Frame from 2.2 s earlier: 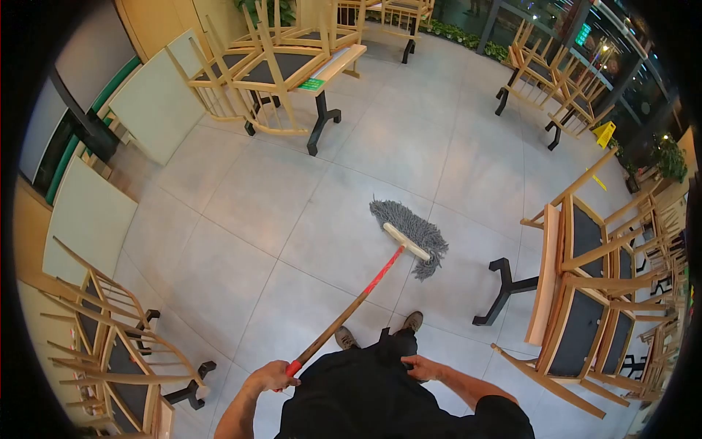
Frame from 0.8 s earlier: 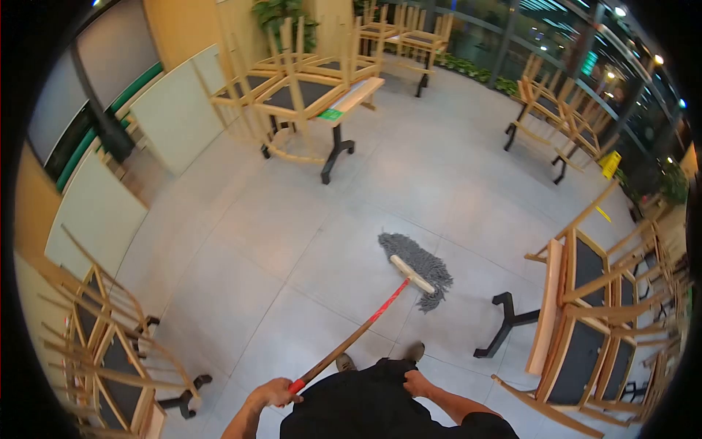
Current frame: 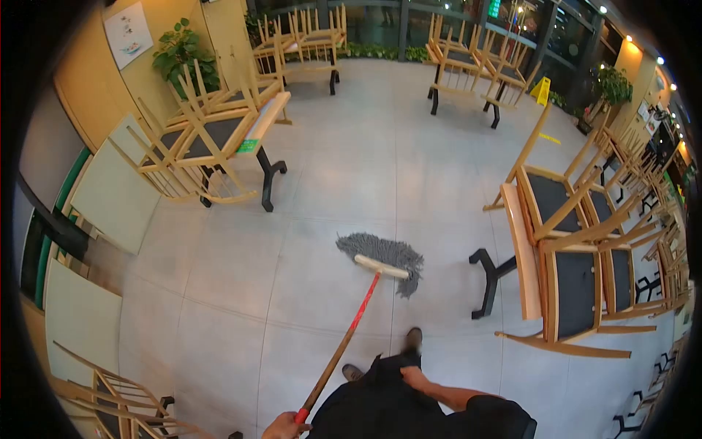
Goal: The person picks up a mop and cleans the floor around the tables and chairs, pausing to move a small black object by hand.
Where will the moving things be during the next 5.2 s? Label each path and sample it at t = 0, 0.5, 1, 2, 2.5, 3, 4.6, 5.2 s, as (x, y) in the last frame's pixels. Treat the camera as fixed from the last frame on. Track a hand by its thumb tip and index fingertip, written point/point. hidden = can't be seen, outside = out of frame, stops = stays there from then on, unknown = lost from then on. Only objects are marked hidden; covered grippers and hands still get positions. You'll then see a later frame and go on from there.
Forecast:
gray string mop with red and wooden handle: (356, 320) (364, 315) (364, 315) (381, 251) (408, 148) (414, 161) (352, 278) (339, 210)
left hand: (308, 423)/(305, 424) (311, 426)/(302, 425) (307, 427)/(306, 424) (351, 342)/(348, 342) (403, 184)/(401, 186) (415, 211)/(413, 212) (317, 393)/(312, 393) (316, 278)/(315, 281)
right hand: (399, 377)/(402, 375) (405, 374)/(406, 376) (407, 359)/(409, 361) (360, 286)/(366, 286) (395, 175)/(399, 176) (406, 194)/(413, 192) (333, 308)/(342, 308) (319, 254)/(334, 254)

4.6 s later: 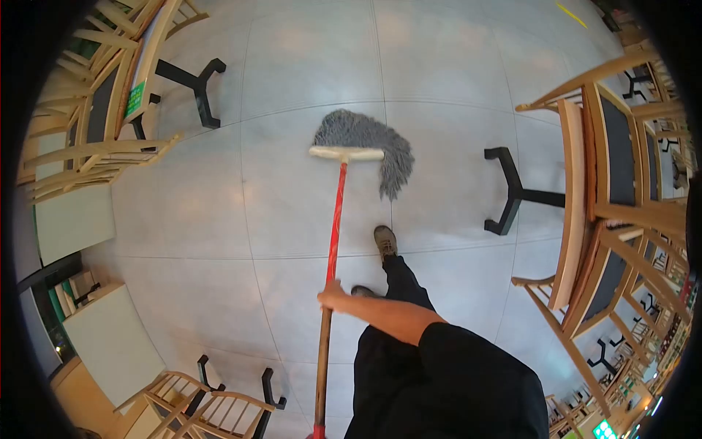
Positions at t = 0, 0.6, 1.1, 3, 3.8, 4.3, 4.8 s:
gray string mop with red and wooden handle: (333, 252) (287, 155) (236, 65) hidden outside (337, 20) outside
left hand: (326, 438)/(322, 438) (280, 372)/(281, 374) (187, 187)/(184, 194) unknown
right hand: (318, 295)/(329, 286) (275, 251)/(299, 231) (222, 133)/(246, 123) unknown

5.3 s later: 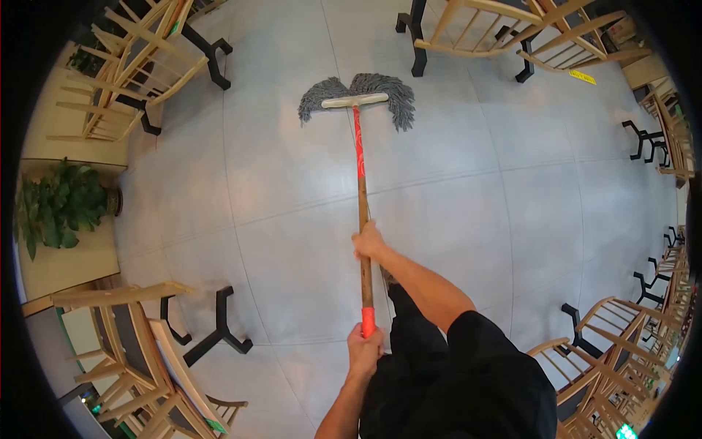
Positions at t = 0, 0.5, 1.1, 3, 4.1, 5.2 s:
gray string mop with red and wooden handle: (361, 173) (323, 81) outside hidden (146, 260) (183, 253)
left hand: (384, 331)/(376, 331) (330, 209)/(320, 212) (307, 33)/(301, 36) unknown
right hand: (355, 235)/(367, 230) (316, 159)/(330, 155) (302, 33)/(313, 33) unknown

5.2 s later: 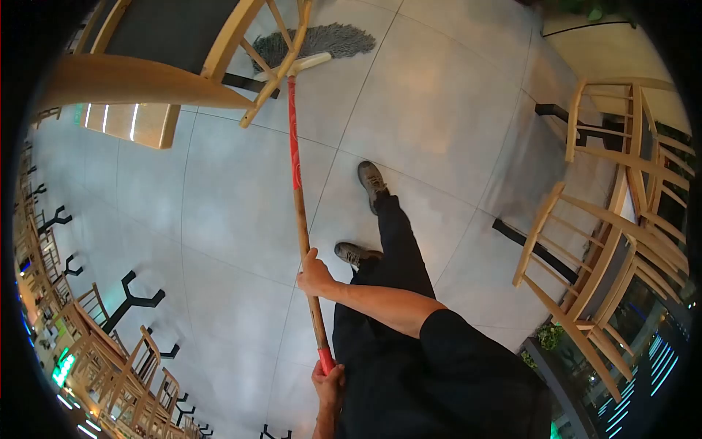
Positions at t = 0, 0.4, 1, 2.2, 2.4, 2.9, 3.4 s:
gray string mop with red and wooden handle: (296, 176) (296, 122) (302, 68) (319, 40) (330, 34) (342, 161) (374, 123)
left hand: (343, 364)/(335, 363) (364, 288)/(358, 292) (363, 174)/(358, 179) (381, 175)/(375, 181) (390, 150)/(384, 156) (361, 363)/(355, 361) (313, 344)/(306, 340)
right hand: (302, 270)/(313, 258) (306, 204)/(314, 188) (318, 146)/(326, 136) (323, 108)/(332, 94) (337, 92)/(346, 76) (331, 281)/(344, 259) (319, 238)/(330, 226)

